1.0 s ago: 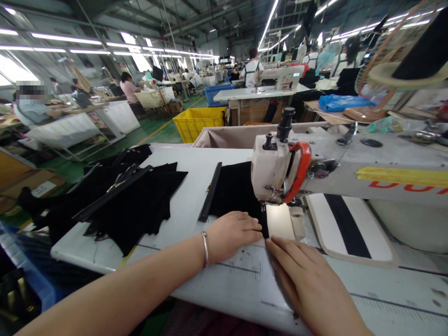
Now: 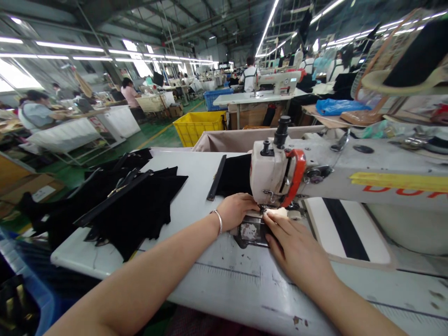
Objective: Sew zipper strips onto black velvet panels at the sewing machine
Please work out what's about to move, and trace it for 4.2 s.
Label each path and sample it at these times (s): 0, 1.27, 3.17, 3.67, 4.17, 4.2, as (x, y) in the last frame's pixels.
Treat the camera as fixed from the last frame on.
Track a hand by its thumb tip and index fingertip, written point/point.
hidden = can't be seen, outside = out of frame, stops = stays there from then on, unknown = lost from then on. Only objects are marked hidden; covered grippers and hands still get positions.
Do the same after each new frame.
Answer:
black velvet panel with zipper strip: (134, 207) (134, 207) (134, 207) (144, 206) (99, 259) (90, 269)
beige rounded bag panel with black stripe: (346, 230) (336, 212) (266, 281) (263, 266) (271, 292) (273, 292)
left hand: (248, 207)/(260, 211) (245, 213)/(252, 204) (262, 250)/(270, 229) (181, 180)/(183, 179) unknown
right hand: (271, 236)/(265, 217) (318, 227)/(332, 205) unknown

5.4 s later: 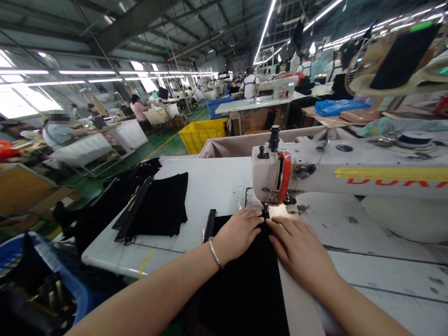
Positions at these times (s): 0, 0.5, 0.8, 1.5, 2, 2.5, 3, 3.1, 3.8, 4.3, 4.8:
black velvet panel with zipper strip: (242, 275) (237, 277) (238, 270) (237, 238) (237, 212) (237, 192) (237, 179) (237, 178) (238, 175) (232, 170) (228, 174)
beige rounded bag panel with black stripe: (293, 289) (289, 290) (287, 257) (284, 241) (281, 229) (280, 218) (277, 210) (276, 211) (268, 211) (253, 202) (249, 198)
left hand: (262, 230)/(267, 222) (260, 259)/(270, 240) outside (260, 303)/(271, 301) (260, 265)/(267, 264) (257, 230)/(265, 231) (257, 210)/(263, 213) (256, 210)/(262, 212) (257, 211)/(265, 208) (249, 201)/(250, 197) (240, 201)/(239, 200)
right hand: (274, 239)/(267, 223) (280, 255)/(270, 236) (294, 308)/(277, 279) (288, 295)/(274, 269) (285, 283)/(272, 260) (278, 253)/(270, 236) (274, 233)/(269, 217) (275, 231)/(269, 216) (277, 230)/(268, 216) (282, 228)/(274, 215) (281, 228)/(274, 215)

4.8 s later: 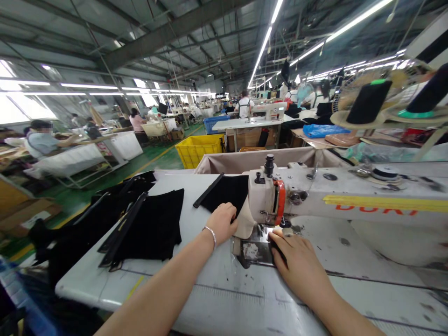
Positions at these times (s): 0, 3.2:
black velvet panel with zipper strip: (225, 194) (212, 233)
beige rounded bag panel with black stripe: (245, 217) (240, 260)
left hand: (236, 220)/(236, 219) (283, 317)/(300, 295)
right hand: (277, 250)/(270, 236) (299, 314)/(292, 303)

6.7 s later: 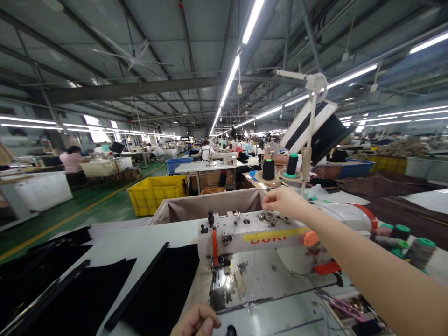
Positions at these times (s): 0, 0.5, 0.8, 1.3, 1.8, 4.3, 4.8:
bobbin of black thread: hidden hidden hidden hidden hidden (265, 291) outside
right hand: (270, 209)/(269, 212) (274, 213)/(273, 217) (284, 218)/(283, 220) (276, 212)/(277, 216) (275, 211)/(275, 216) (258, 297)/(257, 286) outside

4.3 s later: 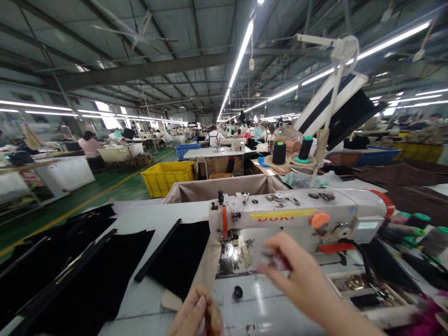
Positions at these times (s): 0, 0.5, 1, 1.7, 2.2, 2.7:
metal bobbin case: (237, 293) (237, 293) (237, 293) (246, 299) (247, 312) (223, 302)
bobbin of black thread: (270, 259) outside (244, 319) (250, 298) (247, 310) hidden
thread snips: hidden hidden hidden (261, 287) (273, 294) (271, 322)
right hand: (263, 263)/(262, 255) outside/(225, 330) unknown

